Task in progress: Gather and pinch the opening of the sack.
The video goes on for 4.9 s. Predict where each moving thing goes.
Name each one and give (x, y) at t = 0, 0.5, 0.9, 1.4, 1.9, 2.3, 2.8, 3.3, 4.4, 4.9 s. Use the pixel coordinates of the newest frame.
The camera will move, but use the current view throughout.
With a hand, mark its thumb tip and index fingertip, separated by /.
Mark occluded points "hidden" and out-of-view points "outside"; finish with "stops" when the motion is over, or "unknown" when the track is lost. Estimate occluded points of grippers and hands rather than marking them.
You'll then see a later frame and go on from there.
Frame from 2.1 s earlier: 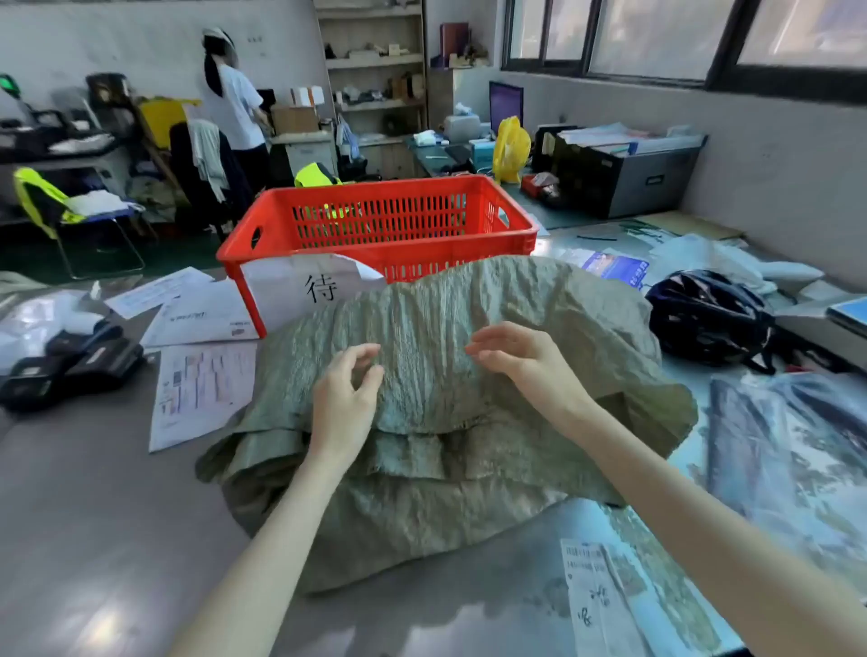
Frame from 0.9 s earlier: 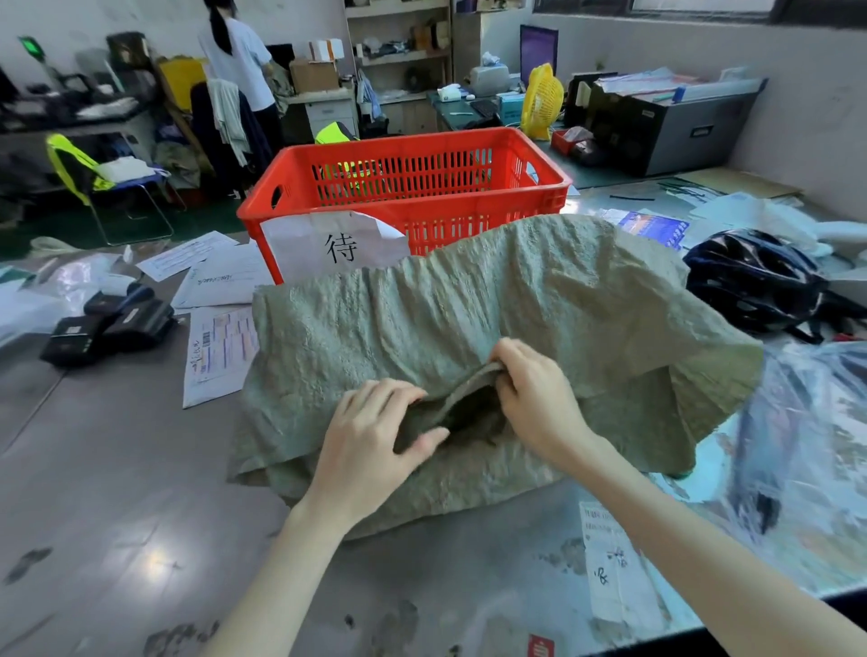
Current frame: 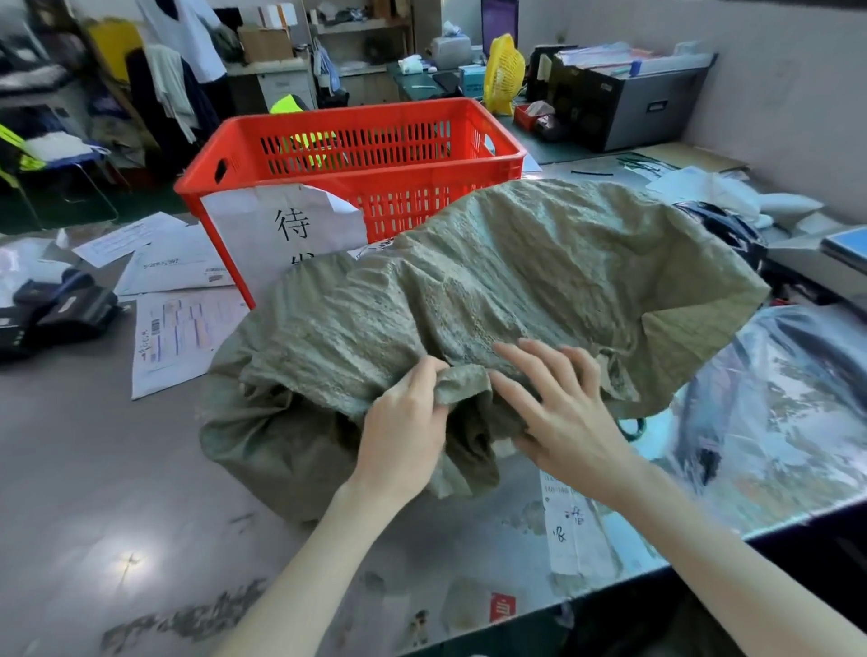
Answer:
green woven sack: (454, 332) (468, 342) (478, 358) (468, 370) (463, 379) (449, 381) (446, 369) (443, 373) (445, 386) (444, 383)
left hand: (441, 391)/(449, 377) (459, 446)/(472, 421) (397, 405)/(415, 399) (450, 415)/(446, 397) (423, 421)/(457, 415) (394, 372)/(438, 369) (432, 355)/(481, 390) (457, 393)/(464, 388) (468, 347)/(494, 364) (471, 383)/(484, 389)
right hand: (529, 433)/(497, 374) (587, 367)/(569, 369) (621, 383)/(620, 390) (639, 479)/(602, 466) (526, 373)/(551, 309) (475, 389)/(492, 342) (455, 449)/(443, 414) (472, 399)/(468, 374) (480, 453)/(457, 402) (505, 415)/(484, 393)

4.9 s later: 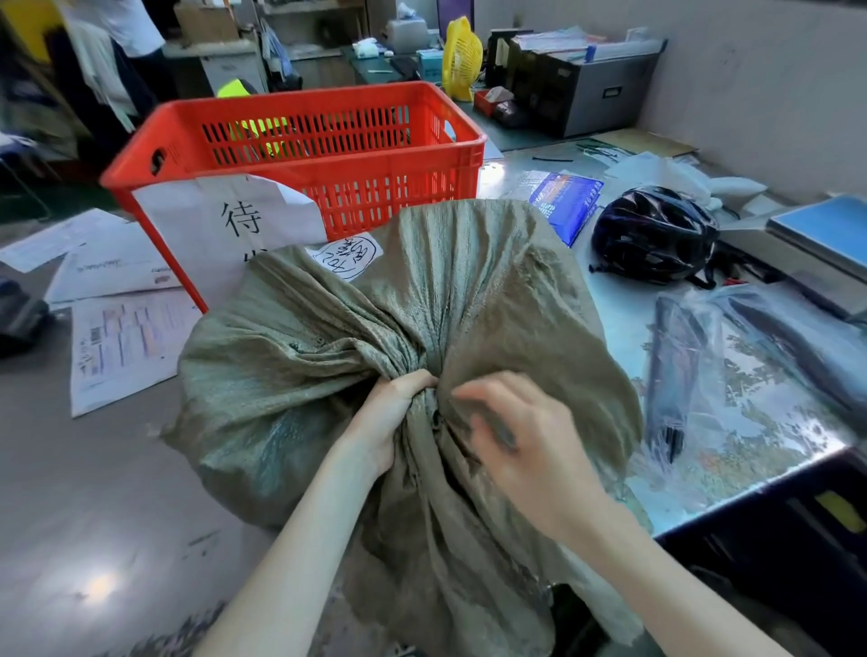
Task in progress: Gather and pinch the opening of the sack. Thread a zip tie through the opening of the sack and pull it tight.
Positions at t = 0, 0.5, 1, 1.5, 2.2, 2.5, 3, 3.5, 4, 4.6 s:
left hand: (441, 381)/(454, 386) (458, 375)/(475, 376) (465, 371)/(484, 380) (446, 347)/(487, 373) (462, 404)/(462, 409) (455, 408)/(439, 407) (475, 402)/(443, 420) (474, 403)/(466, 417) (473, 401)/(479, 411) (473, 400)/(466, 410)
right hand: (476, 413)/(454, 392) (499, 412)/(521, 382) (486, 453)/(470, 436) (451, 451)/(451, 434) (457, 454)/(460, 438) (519, 416)/(525, 394) (627, 413)/(626, 402) (657, 445)/(672, 456) (674, 465)/(671, 463) (681, 436)/(654, 434)

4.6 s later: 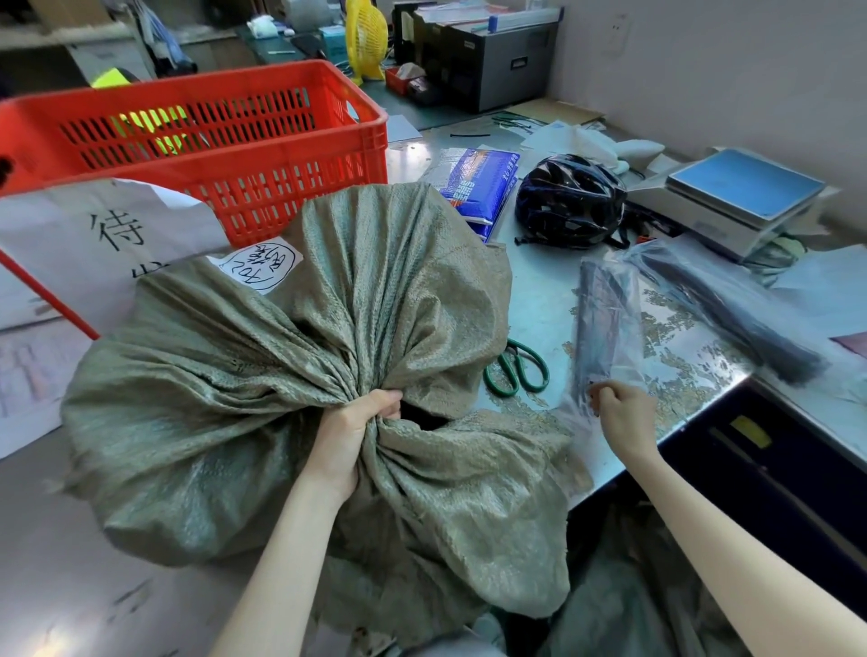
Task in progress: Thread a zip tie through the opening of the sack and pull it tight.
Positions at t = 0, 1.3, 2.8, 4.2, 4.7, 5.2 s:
green woven sack: (339, 396) (339, 408) (337, 408) (339, 388) (336, 370) (333, 359)
black zip tie: hidden (527, 409) (455, 385) (486, 266) (391, 228) (354, 263)
left hand: (400, 394)/(392, 406) (374, 385)/(373, 386) (237, 470)/(245, 471) (248, 333)/(256, 324) (241, 318)/(244, 323) (265, 284)/(265, 289)
right hand: (608, 393)/(584, 394) (427, 406)/(414, 422) (451, 384)/(465, 404) (499, 251)/(496, 249) (411, 216)/(414, 219) (354, 260)/(355, 264)

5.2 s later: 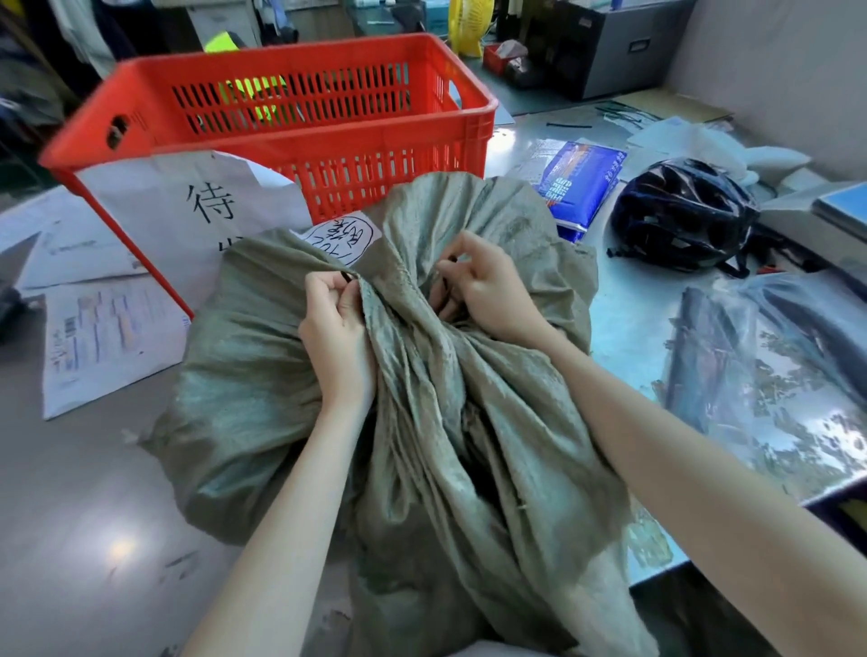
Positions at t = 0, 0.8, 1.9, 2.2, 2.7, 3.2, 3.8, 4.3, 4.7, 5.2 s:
green woven sack: (406, 373) (403, 358) (399, 354) (399, 352) (397, 355) (396, 355) (400, 351) (403, 351) (404, 351) (415, 358)
black zip tie: (444, 271) (429, 268) (424, 277) (423, 279) (420, 281) (415, 288) (421, 279) (424, 281) (436, 277) (469, 277)
left hand: (348, 282)/(347, 287) (401, 268)/(401, 273) (409, 288)/(411, 286) (410, 286)/(411, 285) (409, 284)/(411, 284) (408, 285)/(393, 286) (412, 286)/(414, 282) (420, 289)/(420, 288) (438, 288)/(436, 288) (467, 283)/(465, 270)
right hand: (444, 267)/(445, 273) (438, 260)/(430, 273) (435, 272)/(433, 277) (430, 276)/(432, 279) (428, 277)/(433, 282) (417, 285)/(427, 290) (426, 270)/(421, 261) (447, 251)/(441, 256) (460, 228)/(455, 241) (470, 215)/(477, 222)

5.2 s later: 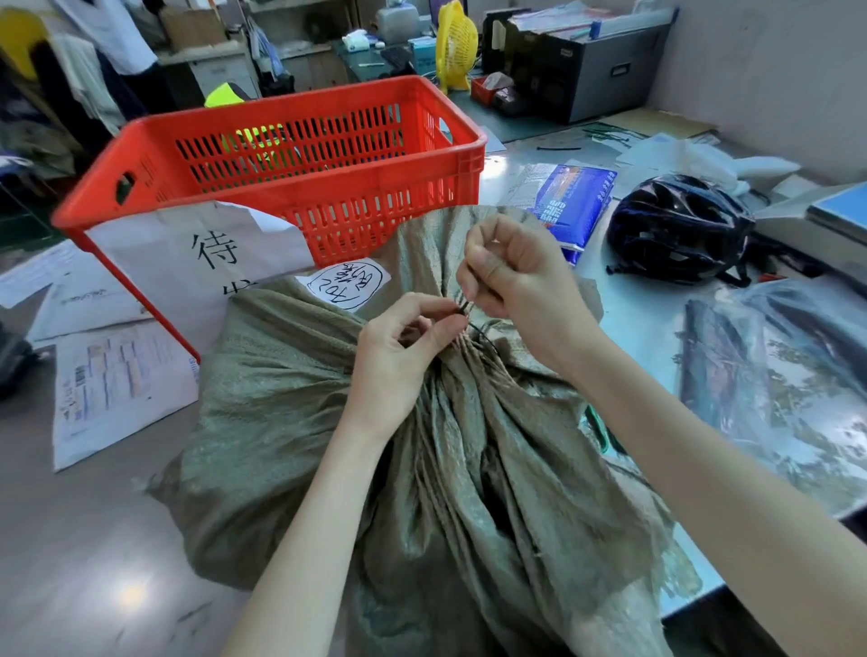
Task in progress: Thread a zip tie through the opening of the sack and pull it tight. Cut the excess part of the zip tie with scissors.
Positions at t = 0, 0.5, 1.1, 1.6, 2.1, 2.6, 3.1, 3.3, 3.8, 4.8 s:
green woven sack: (420, 396) (423, 396) (426, 403) (426, 404) (419, 413) (422, 419) (418, 425) (415, 424) stops
black zip tie: (469, 312) (475, 298) (499, 306) (496, 272) (520, 289) (529, 292) (405, 380) (371, 381) (283, 374) (282, 375)
green-handled scissors: hidden (610, 430) (610, 430) (610, 430) (610, 430) (610, 430) (610, 430) (610, 430) (600, 403) (634, 392)
left hand: (467, 317)/(465, 305) (464, 321)/(455, 328) (442, 374)/(429, 378) (444, 367)/(433, 377) (455, 374)/(436, 382) (446, 389)/(426, 397) (432, 367)/(421, 400) (413, 381)/(414, 404) (405, 389)/(411, 409) (403, 392)/(408, 410)
right hand: (465, 251)/(473, 259) (503, 219)/(511, 224) (596, 222)/(631, 187) (500, 252)/(482, 254) (532, 235)/(532, 256) (548, 231)/(544, 257) (551, 307)/(539, 280) (615, 334)/(622, 318) (615, 429)/(623, 415) (635, 425)/(653, 392)

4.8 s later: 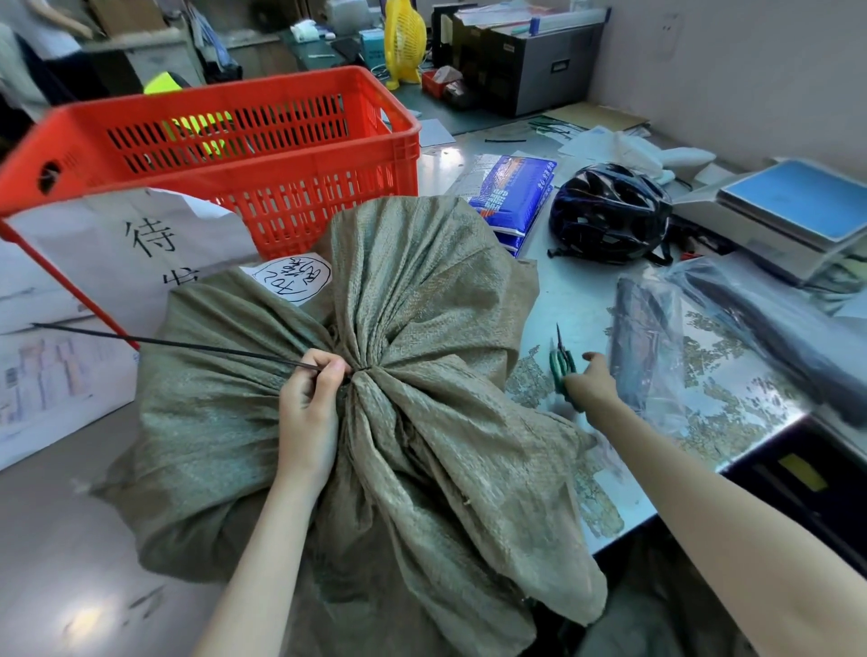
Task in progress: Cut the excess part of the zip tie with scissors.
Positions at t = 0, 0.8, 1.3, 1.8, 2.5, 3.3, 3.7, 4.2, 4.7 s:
black zip tie: (217, 350) (232, 370) (205, 393) (192, 422) (179, 434) (186, 436) (177, 444) (256, 432) (344, 425)
green-handled scissors: (561, 358) (465, 295) (358, 436) (338, 495) (305, 469) (317, 455) (314, 461) (516, 361) (588, 337)
left hand: (340, 362)/(345, 378) (322, 361)/(340, 373) (263, 365)/(275, 407) (207, 399)/(224, 435) (174, 429)/(189, 467) (187, 425)/(203, 465) (187, 427)/(197, 469) (264, 415)/(287, 460) (350, 412)/(387, 451)
right hand: (568, 390)/(584, 360) (427, 324)/(437, 273) (340, 426)/(351, 418) (341, 497)/(325, 486) (332, 415)/(298, 449) (324, 418)/(313, 437) (327, 422)/(304, 438) (500, 343)/(510, 332) (584, 351)/(602, 307)

